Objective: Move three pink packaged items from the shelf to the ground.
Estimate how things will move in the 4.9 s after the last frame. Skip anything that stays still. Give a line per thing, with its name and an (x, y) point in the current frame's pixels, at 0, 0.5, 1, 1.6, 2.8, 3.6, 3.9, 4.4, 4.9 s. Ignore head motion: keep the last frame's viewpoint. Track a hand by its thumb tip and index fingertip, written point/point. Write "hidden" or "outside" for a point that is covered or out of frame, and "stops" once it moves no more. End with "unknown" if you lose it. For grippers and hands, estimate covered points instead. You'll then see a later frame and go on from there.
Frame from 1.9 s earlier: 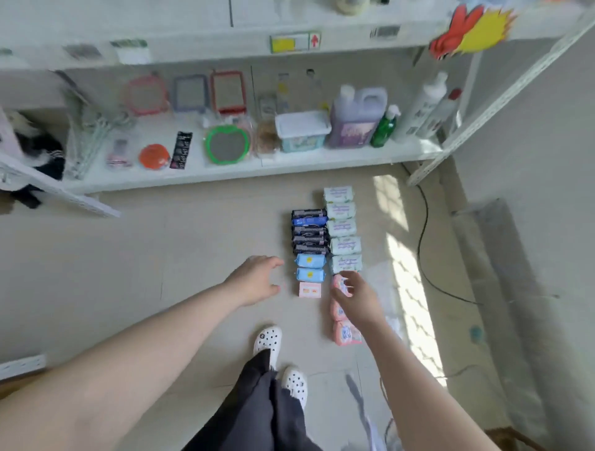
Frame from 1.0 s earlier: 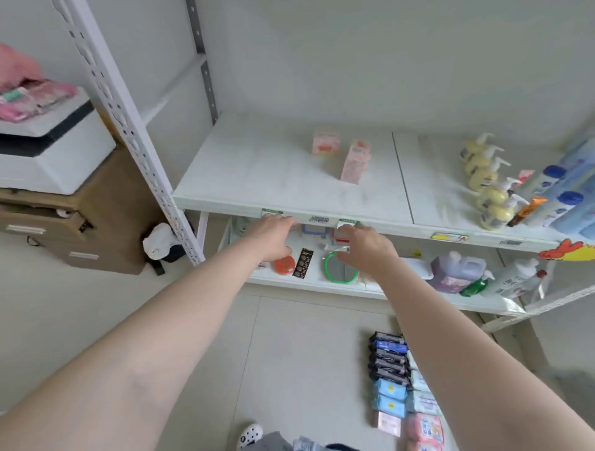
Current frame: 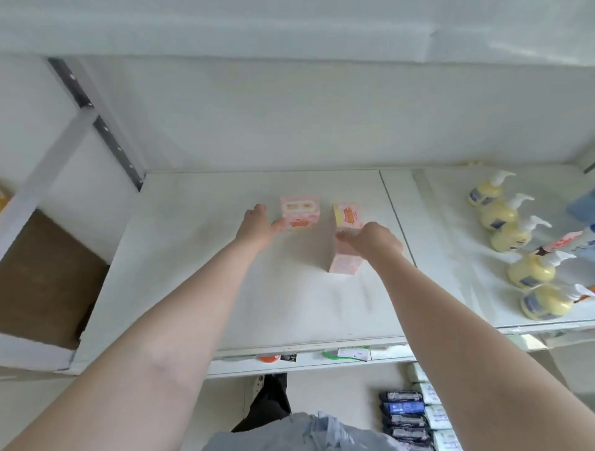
small pink box: (299, 212) (305, 216) (313, 227) (276, 298) outside outside outside outside outside
small pink box: (346, 254) (350, 255) (348, 259) (322, 328) outside outside outside outside outside
left hand: (284, 217)/(262, 205) (303, 213)/(286, 211) (303, 223)/(289, 224) (254, 298)/(252, 298) outside outside outside outside outside
right hand: (342, 233)/(359, 239) (337, 241)/(358, 249) (358, 252)/(362, 262) (342, 347)/(331, 323) outside outside outside outside outside

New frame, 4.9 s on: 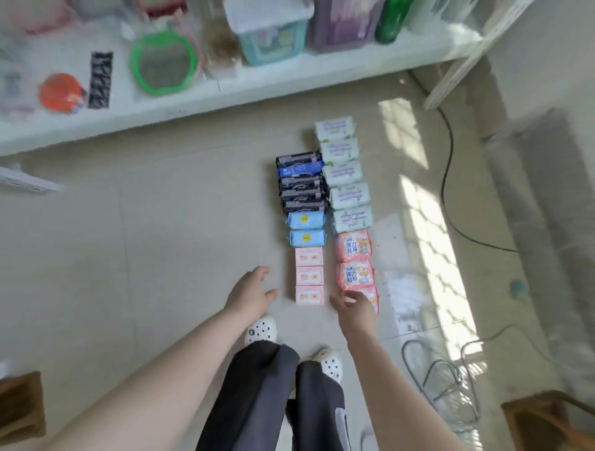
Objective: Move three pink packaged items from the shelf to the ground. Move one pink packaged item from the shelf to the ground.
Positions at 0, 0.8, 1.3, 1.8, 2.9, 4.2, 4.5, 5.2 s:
small pink box: outside outside outside outside hidden outside (305, 390) (309, 320)

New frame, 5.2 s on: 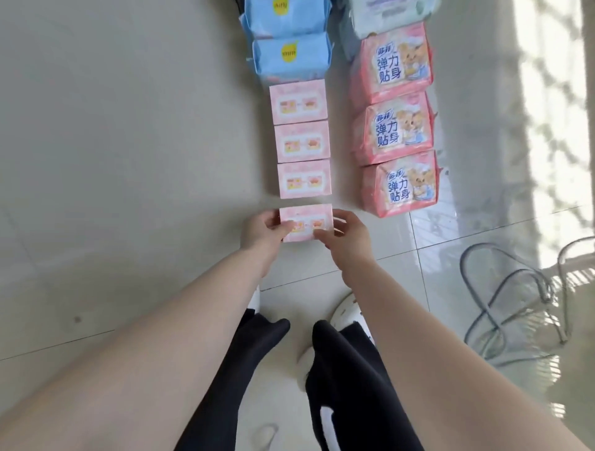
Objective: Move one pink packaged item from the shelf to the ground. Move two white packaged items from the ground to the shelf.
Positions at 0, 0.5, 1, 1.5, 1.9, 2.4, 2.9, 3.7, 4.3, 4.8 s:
white and purple pad pack: (389, 14) (389, 14) (389, 14) (389, 14) (389, 14) (388, 16) outside outside outside outside
left hand: (291, 224)/(289, 216) (301, 242)/(278, 232) unknown
right hand: (318, 234)/(327, 217) (428, 312)/(430, 283) unknown

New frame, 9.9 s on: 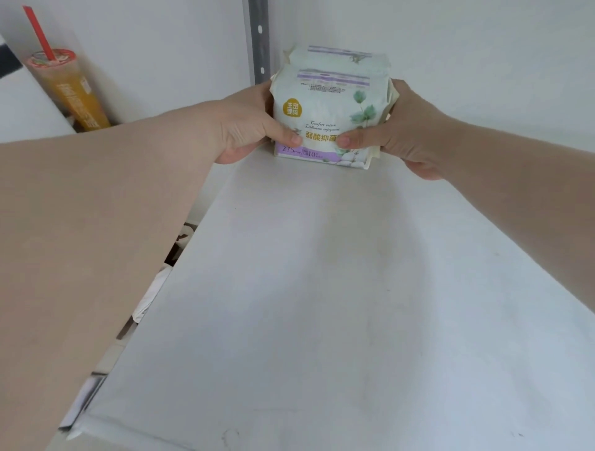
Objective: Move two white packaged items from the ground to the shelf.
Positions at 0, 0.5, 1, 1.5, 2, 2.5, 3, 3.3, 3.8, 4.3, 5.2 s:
left hand: (294, 153)/(310, 97) (318, 155)/(315, 102) (301, 177)/(260, 109) unknown
right hand: (332, 152)/(343, 98) (339, 155)/(337, 100) (365, 177)/(421, 112) unknown

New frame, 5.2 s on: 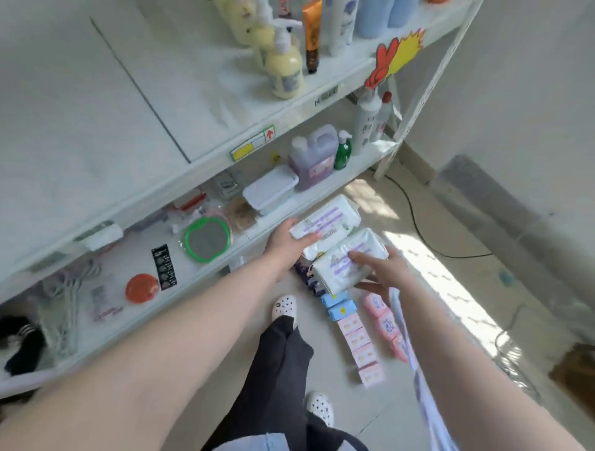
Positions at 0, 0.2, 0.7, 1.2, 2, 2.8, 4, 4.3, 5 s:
white and purple pad pack: (351, 260) (324, 291) outside outside outside outside outside outside outside
white and purple pad pack: (325, 224) (289, 248) outside outside outside outside outside stops
left hand: (326, 231)/(306, 222) (293, 262)/(268, 243) outside outside outside outside outside outside outside
right hand: (348, 257)/(355, 247) (324, 289)/(331, 271) outside/(10, 373) outside outside outside outside outside outside

